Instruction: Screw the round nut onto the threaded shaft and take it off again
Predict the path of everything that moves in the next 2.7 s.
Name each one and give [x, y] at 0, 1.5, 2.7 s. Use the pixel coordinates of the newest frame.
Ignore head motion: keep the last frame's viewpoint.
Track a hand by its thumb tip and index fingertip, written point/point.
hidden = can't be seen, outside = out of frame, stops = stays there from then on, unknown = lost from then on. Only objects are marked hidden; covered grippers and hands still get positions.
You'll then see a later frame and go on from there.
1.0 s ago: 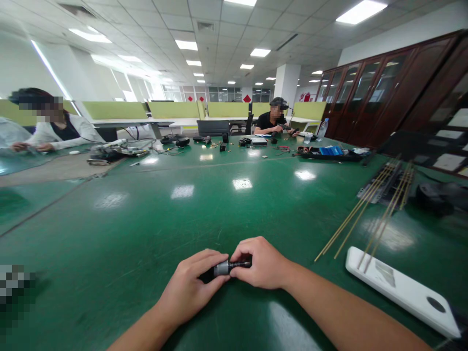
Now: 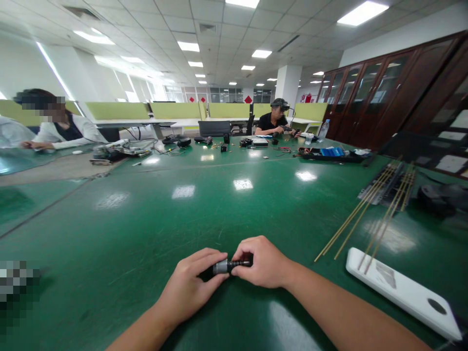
black threaded shaft with round silver nut: [226, 266] [221, 261] [218, 257]
left hand: [224, 273]/[229, 257] [219, 269]/[224, 253] [215, 264]/[219, 248]
right hand: [236, 272]/[235, 266] [236, 268]/[237, 263] [238, 260]/[240, 257]

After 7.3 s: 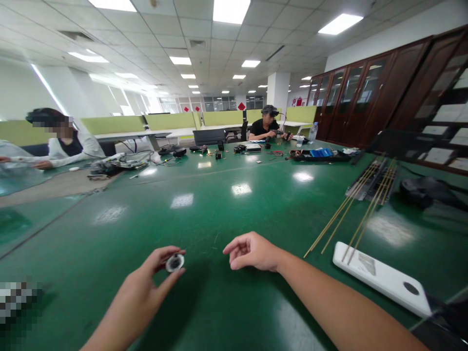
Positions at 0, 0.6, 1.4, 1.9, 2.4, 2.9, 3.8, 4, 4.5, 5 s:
right hand: [234, 271]/[224, 255] [233, 265]/[226, 246] [229, 265]/[227, 259] [230, 263]/[228, 260] [229, 264]/[229, 259] [229, 263]/[231, 259] [230, 258]/[232, 256] [230, 258]/[232, 256] stops

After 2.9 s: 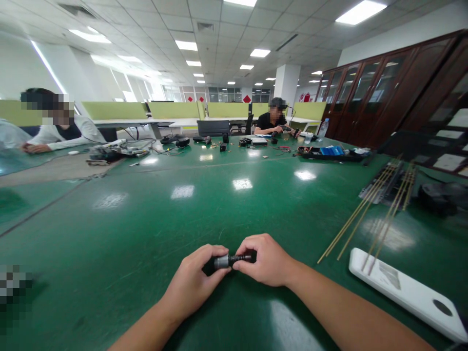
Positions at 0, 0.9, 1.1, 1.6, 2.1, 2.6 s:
left hand: [226, 269]/[228, 255] [223, 265]/[225, 251] [222, 265]/[224, 251] [222, 263]/[222, 251] stops
right hand: [237, 266]/[239, 261] [238, 261]/[240, 259] [238, 261]/[240, 258] [240, 259]/[241, 257] stops

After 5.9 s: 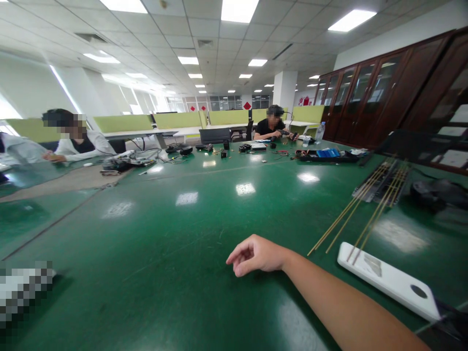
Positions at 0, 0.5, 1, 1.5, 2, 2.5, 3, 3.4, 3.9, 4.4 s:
black threaded shaft with round silver nut: hidden hidden [168, 272] [219, 251] [222, 252] [224, 257] [225, 257] [223, 255] stops
right hand: [239, 278]/[228, 263] [238, 279]/[228, 264] [238, 270]/[230, 256] [236, 261]/[230, 241] [235, 261]/[231, 248] [232, 258]/[230, 257] [232, 260]/[231, 259] [232, 258]/[231, 258] stops

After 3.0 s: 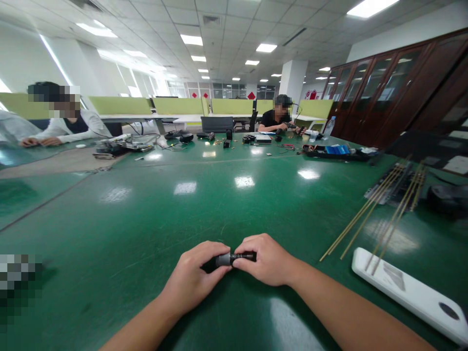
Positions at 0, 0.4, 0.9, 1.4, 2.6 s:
black threaded shaft with round silver nut: [228, 259] [227, 257] [225, 256] [224, 256] [219, 249]
left hand: [227, 265]/[230, 251] [225, 264]/[229, 250] [223, 262]/[227, 248] [222, 262]/[225, 248] [217, 256]/[219, 242]
right hand: [236, 264]/[235, 262] [236, 262]/[235, 261] [238, 259]/[236, 259] [238, 258]/[237, 259] [240, 251]/[238, 250]

